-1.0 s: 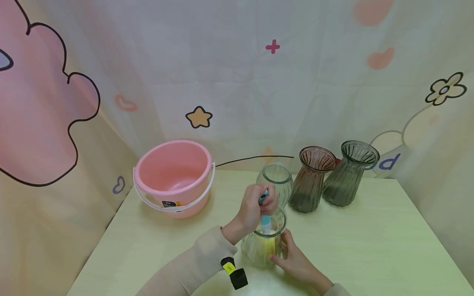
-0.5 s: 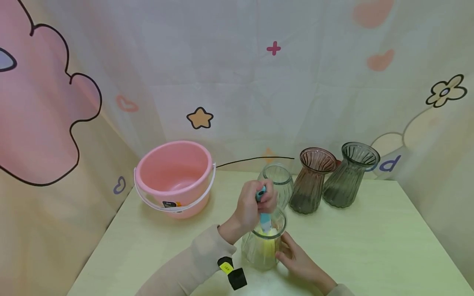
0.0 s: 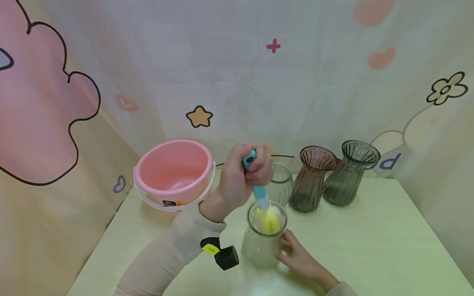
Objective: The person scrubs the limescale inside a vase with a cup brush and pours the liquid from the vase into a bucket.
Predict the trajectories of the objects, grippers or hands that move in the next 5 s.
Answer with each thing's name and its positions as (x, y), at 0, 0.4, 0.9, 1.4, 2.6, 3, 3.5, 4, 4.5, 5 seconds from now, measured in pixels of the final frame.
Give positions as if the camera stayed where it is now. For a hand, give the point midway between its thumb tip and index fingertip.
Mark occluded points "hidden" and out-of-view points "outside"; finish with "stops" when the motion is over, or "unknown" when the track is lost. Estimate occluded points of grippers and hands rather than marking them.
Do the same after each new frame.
cup brush with blue handle and yellow sponge: (263, 203) (265, 210) (265, 230) (264, 232) (262, 218) (266, 231) (267, 218) (251, 179) (221, 203) (216, 221)
left hand: (254, 162) (258, 171) (265, 189) (263, 190) (259, 175) (264, 188) (261, 171) (231, 109) (245, 144) (246, 169)

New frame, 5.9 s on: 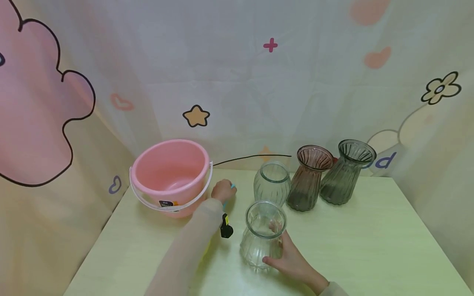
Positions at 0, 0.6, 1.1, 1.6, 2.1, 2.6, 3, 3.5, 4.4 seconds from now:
cup brush with blue handle and yellow sponge: (214, 225) (213, 227) (204, 232) stops
clear glass vase with flared neck: (262, 237) (262, 237) (262, 237) (258, 232) (239, 190) (219, 154) (218, 149) (217, 141) (215, 137)
left hand: (234, 187) (230, 190) (238, 185) (228, 193) (178, 176) (140, 170) stops
right hand: (266, 233) (266, 233) (265, 234) (260, 229) (245, 195) (231, 160) (231, 151) (225, 138) (225, 140)

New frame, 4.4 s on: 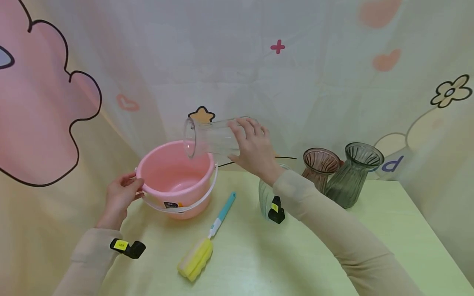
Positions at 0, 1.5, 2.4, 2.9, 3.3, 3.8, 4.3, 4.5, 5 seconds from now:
clear glass vase with flared neck: (221, 138) (234, 216) (237, 206) (235, 194) stops
pale green rounded ribbed glass vase: (271, 197) (271, 197) (271, 197) (271, 197) (271, 197) (271, 197) (271, 197) (271, 197) (284, 192)
left hand: (146, 174) (234, 214) (235, 203) (234, 192) (231, 195) (236, 214) (262, 202) (265, 194) (267, 190)
right hand: (231, 141) (242, 211) (244, 203) (245, 194) (246, 199) (263, 216) (290, 203) (292, 195) (286, 191)

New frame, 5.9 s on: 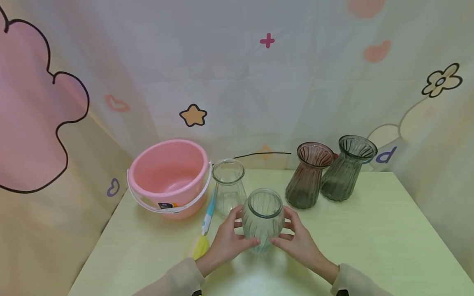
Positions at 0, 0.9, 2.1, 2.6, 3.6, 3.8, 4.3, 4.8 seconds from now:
cup brush with blue handle and yellow sponge: (204, 231) (204, 231) (199, 242) (199, 243) (188, 252) (185, 249) (199, 226) (222, 184)
left hand: (253, 216) (221, 204) (210, 212) (215, 209) (218, 208) (222, 202) (224, 173) (217, 114)

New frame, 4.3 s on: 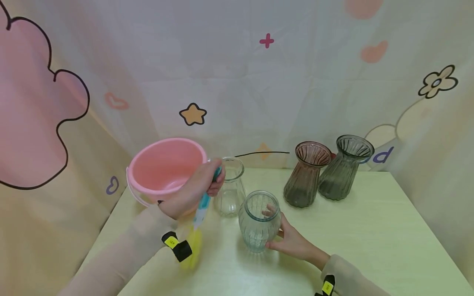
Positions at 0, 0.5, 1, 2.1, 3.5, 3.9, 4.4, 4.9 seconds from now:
cup brush with blue handle and yellow sponge: (199, 220) (223, 173) (253, 171) (258, 215) (259, 217) (257, 217) (255, 216) (259, 194)
left hand: (223, 171) (217, 112) (248, 110) (260, 178) (262, 180) (260, 182) (256, 176) (253, 145)

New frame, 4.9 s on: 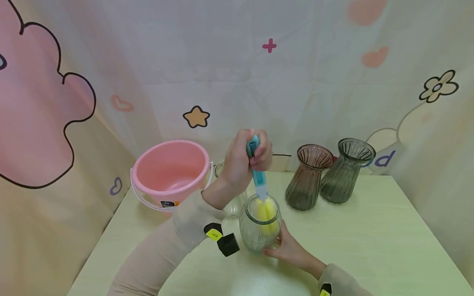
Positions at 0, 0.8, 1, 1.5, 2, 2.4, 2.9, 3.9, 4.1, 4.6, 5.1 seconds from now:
cup brush with blue handle and yellow sponge: (261, 192) (259, 216) (257, 215) (258, 217) (262, 192) (262, 212) (260, 218) (261, 208) (260, 215) (257, 216) (260, 212)
left hand: (255, 146) (261, 180) (258, 180) (258, 179) (256, 145) (264, 171) (264, 181) (260, 167) (261, 177) (256, 180) (259, 172)

